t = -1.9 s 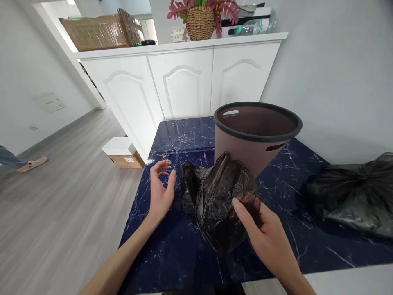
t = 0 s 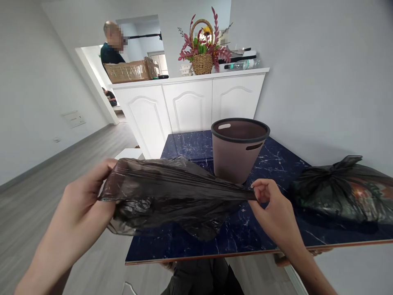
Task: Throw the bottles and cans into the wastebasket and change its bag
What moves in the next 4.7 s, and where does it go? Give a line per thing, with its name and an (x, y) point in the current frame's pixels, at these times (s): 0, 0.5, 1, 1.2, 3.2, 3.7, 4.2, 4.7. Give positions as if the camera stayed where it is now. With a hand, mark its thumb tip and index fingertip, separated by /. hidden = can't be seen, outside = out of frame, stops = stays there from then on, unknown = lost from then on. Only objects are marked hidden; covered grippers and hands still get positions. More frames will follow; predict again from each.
black bin liner: (175, 197) (181, 201) (185, 204) (187, 204) (260, 119) (254, 134) (244, 137) (242, 130)

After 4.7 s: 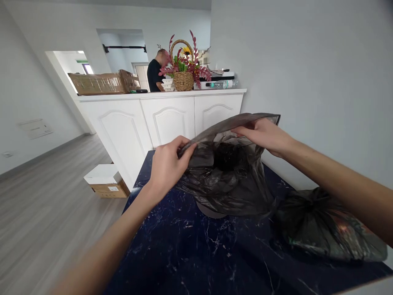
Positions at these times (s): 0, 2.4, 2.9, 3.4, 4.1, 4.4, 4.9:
black bin liner: (226, 168) hidden (285, 155) stops
mauve wastebasket: (218, 193) hidden (277, 171) stops
left hand: (195, 143)/(193, 150) (187, 205)/(183, 193) (186, 205)/(184, 195) (187, 205)/(185, 195) (187, 205)/(186, 197) stops

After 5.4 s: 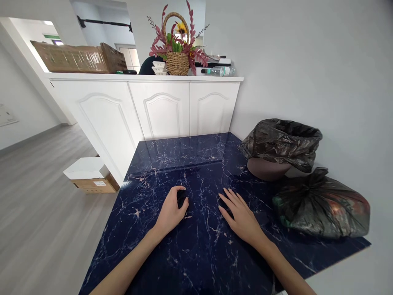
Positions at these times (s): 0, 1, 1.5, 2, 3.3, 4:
black bag of recyclables: (321, 206) (321, 206) (321, 206) (321, 206) (321, 206) (228, 214)
left hand: (187, 197)/(186, 189) (178, 202)/(177, 198) (176, 199)/(174, 196) (174, 198)/(174, 198) (169, 197)/(174, 208) (174, 202)/(179, 209)
right hand: (220, 208)/(218, 194) (223, 208)/(219, 195) (224, 207)/(220, 195) (224, 208)/(219, 196) (292, 189)/(290, 181) (231, 207)/(225, 203)

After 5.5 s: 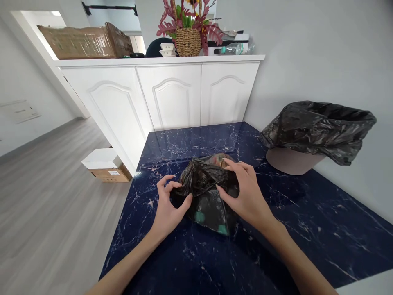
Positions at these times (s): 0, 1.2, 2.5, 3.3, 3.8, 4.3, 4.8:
black bag of recyclables: (208, 193) (211, 215) (215, 230) (230, 209) (230, 216) (229, 219) (224, 218)
clear bottle with teal cap: hidden hidden hidden (208, 198) (208, 198) (219, 212) (117, 142)
right hand: (222, 185)/(223, 162) (244, 218)/(240, 219) outside (273, 230)/(259, 201) (271, 230)/(262, 203) (250, 219)/(241, 209) (252, 222)/(246, 206)

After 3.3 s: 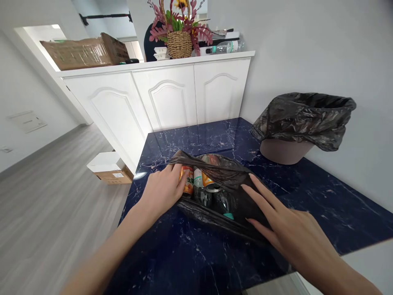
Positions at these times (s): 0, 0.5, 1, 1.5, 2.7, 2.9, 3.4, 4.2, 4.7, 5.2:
black bag of recyclables: (218, 197) (219, 203) (218, 205) (215, 206) (212, 205) (216, 205) stops
clear bottle with teal cap: (200, 188) (200, 188) (208, 199) (108, 138) (140, 160) stops
clear bottle with teal cap: (223, 203) (223, 203) (223, 203) (223, 203) (223, 203) (223, 203) (222, 206) (124, 180) (128, 176) (128, 176)
left hand: (186, 175)/(179, 173) (189, 217)/(202, 185) (208, 209)/(220, 209) (84, 126)/(90, 119) (136, 155)/(115, 144) (197, 199)/(208, 200) (221, 218)/(235, 215) (111, 163)/(110, 158) (123, 164)/(97, 153) (195, 207)/(214, 203)
right hand: (256, 212)/(243, 187) (256, 214)/(248, 190) (237, 204)/(228, 196) (240, 208)/(235, 194) (235, 222)/(224, 210) (237, 223)/(225, 207) (242, 210)/(233, 197) (241, 211)/(232, 202) stops

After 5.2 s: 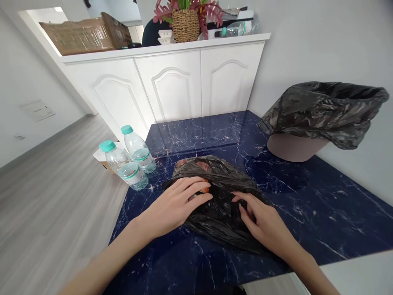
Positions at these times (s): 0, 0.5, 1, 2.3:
orange soda can: (204, 188) (204, 190) (205, 209) (126, 201)
left hand: (194, 201)/(214, 198) (190, 192)/(212, 184) (199, 232)/(208, 183) (127, 216)/(127, 210)

